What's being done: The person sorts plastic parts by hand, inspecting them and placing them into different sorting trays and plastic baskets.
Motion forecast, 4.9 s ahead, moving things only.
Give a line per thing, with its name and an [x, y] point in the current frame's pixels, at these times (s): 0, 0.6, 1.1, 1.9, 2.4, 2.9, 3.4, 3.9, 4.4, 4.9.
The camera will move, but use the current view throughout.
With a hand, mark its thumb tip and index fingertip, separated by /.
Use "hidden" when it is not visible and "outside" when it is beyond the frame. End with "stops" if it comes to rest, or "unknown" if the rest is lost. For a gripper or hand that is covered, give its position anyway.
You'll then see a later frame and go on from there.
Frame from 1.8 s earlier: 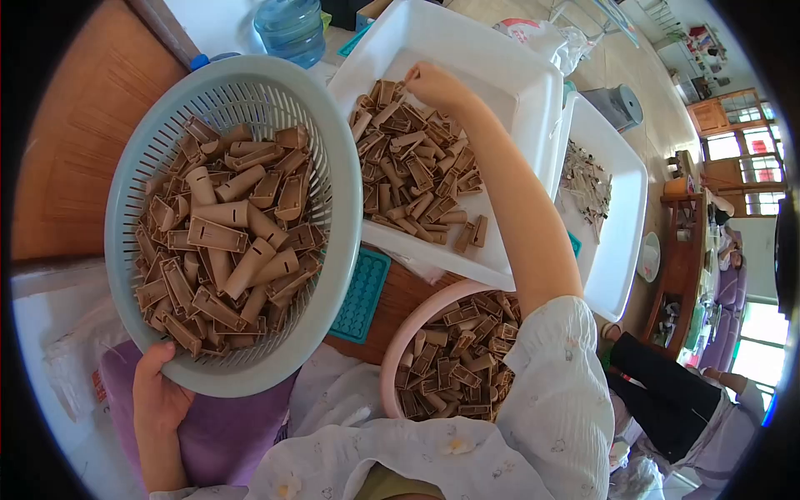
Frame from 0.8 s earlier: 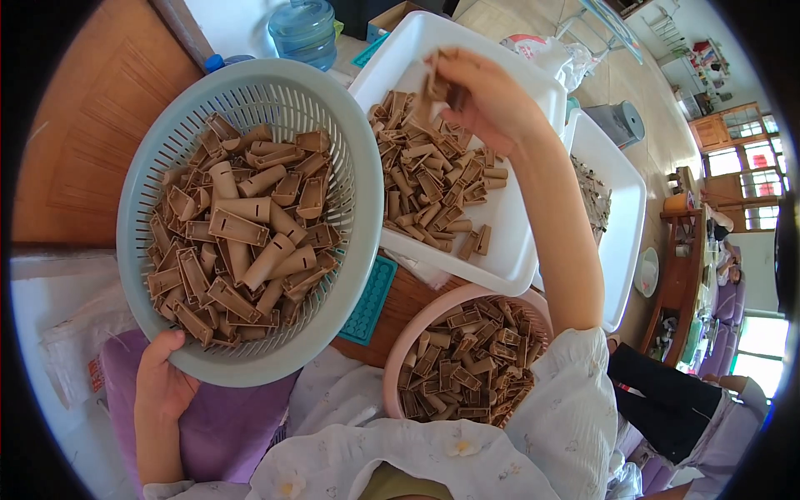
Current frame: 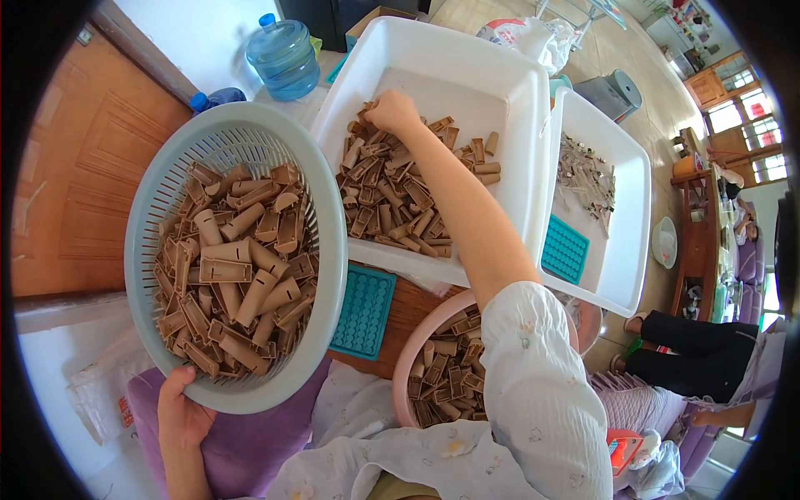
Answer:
handful of brown plastic parts: [370, 115] [371, 141] [420, 125] [395, 129] [439, 104] [427, 121] [482, 130] [239, 184] hidden hidden
right hand: [362, 114]/[375, 110] [386, 150]/[374, 138] [413, 141]/[409, 123] [403, 128]/[397, 123] [429, 113]/[434, 108] [426, 135]/[431, 116] [484, 130]/[480, 124] [259, 204]/[228, 109] [427, 154]/[427, 129] [408, 142]/[400, 131]

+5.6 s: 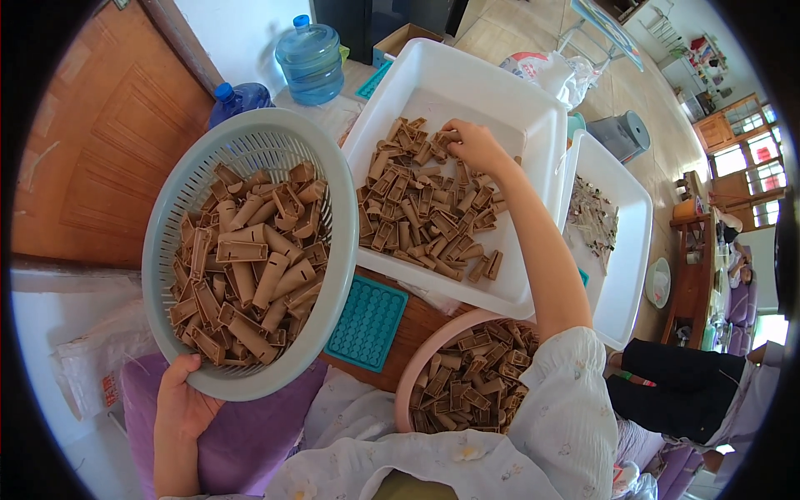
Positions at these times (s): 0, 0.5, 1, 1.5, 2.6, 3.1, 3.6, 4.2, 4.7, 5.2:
handful of brown plastic parts: [449, 139] [438, 136] [429, 145] [434, 155] [517, 218] [472, 244] hidden hidden hidden hidden
brown plastic part: hidden hidden hidden hidden hidden hidden hidden hidden [391, 296] [204, 285]
right hand: [453, 147]/[447, 133] [439, 134]/[439, 123] [430, 146]/[428, 139] [425, 155]/[420, 146] [542, 225]/[512, 200] [485, 246]/[431, 208] [385, 296]/[366, 294] [390, 276]/[390, 275] [412, 318]/[396, 300] [351, 193]/[286, 161]

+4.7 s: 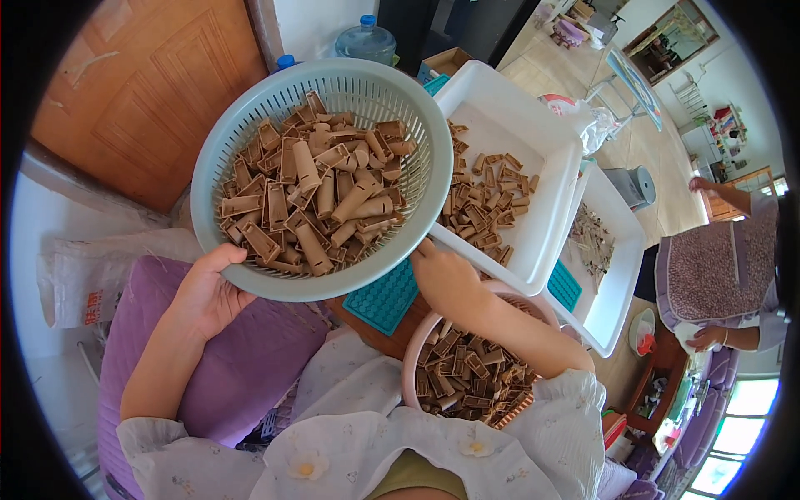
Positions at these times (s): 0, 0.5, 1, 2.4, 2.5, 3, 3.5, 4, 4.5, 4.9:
grey-green plastic basket: [321, 179] [316, 184] [315, 187] [310, 189] stops
brown plastic part: [421, 251] [317, 155] hidden hidden hidden hidden hidden hidden hidden hidden
handful of brown plastic parts: hidden hidden [444, 146] [451, 162] [450, 161] [383, 69] hidden hidden hidden hidden
left hand: [242, 247]/[252, 248] [235, 254]/[247, 251] [236, 259]/[250, 253] [231, 265]/[245, 257] stops
right hand: [432, 279]/[420, 262] [447, 130]/[412, 96] [448, 150]/[461, 144] [457, 171]/[455, 160] [457, 174]/[456, 163] [412, 65]/[396, 49] [434, 133]/[436, 119] [477, 190]/[471, 185] [443, 131]/[445, 132] [465, 161]/[467, 144]

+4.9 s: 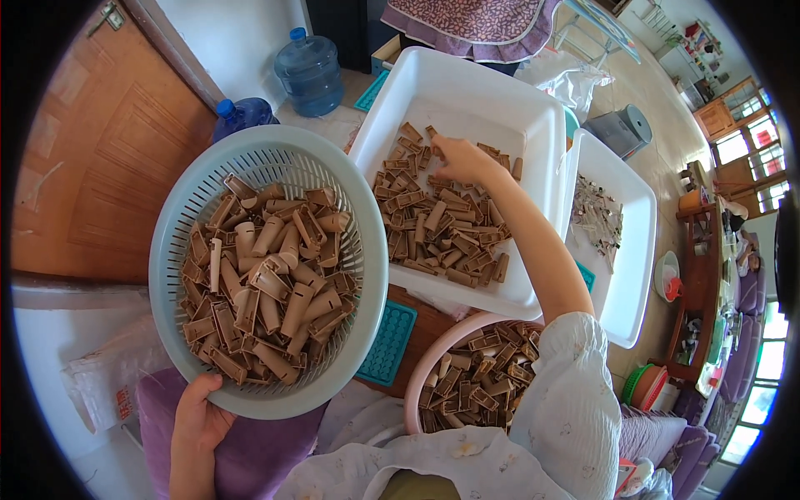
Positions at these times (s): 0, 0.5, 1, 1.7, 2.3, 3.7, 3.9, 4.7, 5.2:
grey-green plastic basket: [269, 271] [271, 273] [268, 273] [267, 273] [266, 266] [258, 234] [272, 219] [310, 231] [296, 219]
left hand: [215, 376]/[228, 355] [215, 376]/[230, 356] [215, 376]/[229, 353] [216, 376]/[229, 354] [213, 364]/[226, 342] [195, 312]/[220, 306] [188, 302]/[221, 298] [219, 338]/[243, 330] [214, 328]/[236, 324]
right hand: [438, 167]/[436, 146] [453, 154]/[459, 138] [484, 151]/[481, 145] [502, 172]/[490, 161] [487, 192]/[494, 184] [498, 448]/[511, 442] [503, 446]/[514, 443] [514, 434]/[522, 432] [515, 433]/[521, 431]

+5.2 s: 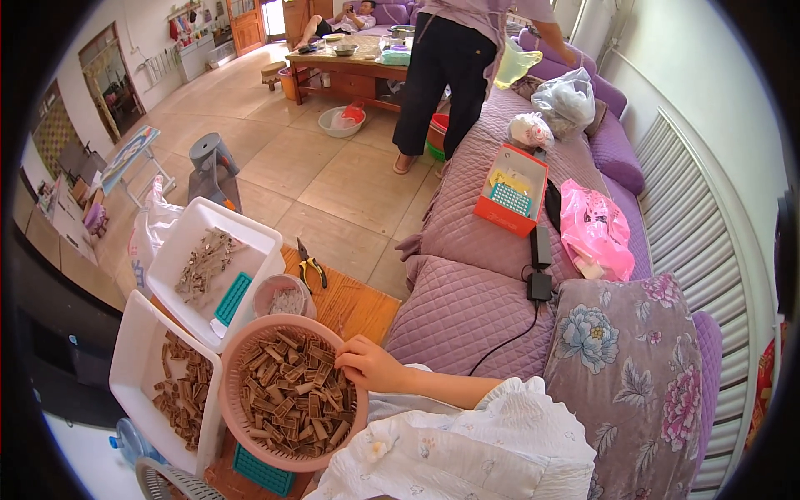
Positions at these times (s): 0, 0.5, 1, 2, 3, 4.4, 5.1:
grey-green plastic basket: [175, 490] [178, 494] outside outside outside [226, 489] [230, 491]
right hand: [348, 369]/[341, 366] [350, 373]/[341, 365] [346, 365]/[345, 359] [218, 387]/[200, 371] [184, 346]/[187, 342] [175, 317]/[166, 325] [163, 324]/[162, 325]

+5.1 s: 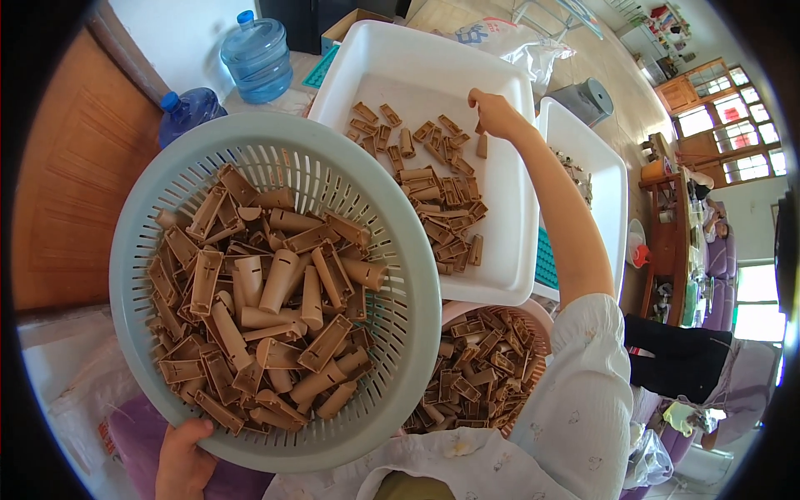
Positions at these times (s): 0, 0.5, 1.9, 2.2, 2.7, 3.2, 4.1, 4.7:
handful of brown plastic parts: hidden hidden [454, 154] [472, 138] [464, 168] [464, 179] [261, 292] [261, 292]
handful of brown plastic parts: hidden hidden hidden hidden hidden hidden [432, 141] [446, 119]
right hand: [482, 115]/[477, 112] [456, 136]/[451, 115] [457, 153]/[463, 142] [469, 148]/[477, 147] [467, 175]/[471, 166] [473, 185]/[472, 176] [418, 124]/[428, 116] [440, 117]/[446, 118]

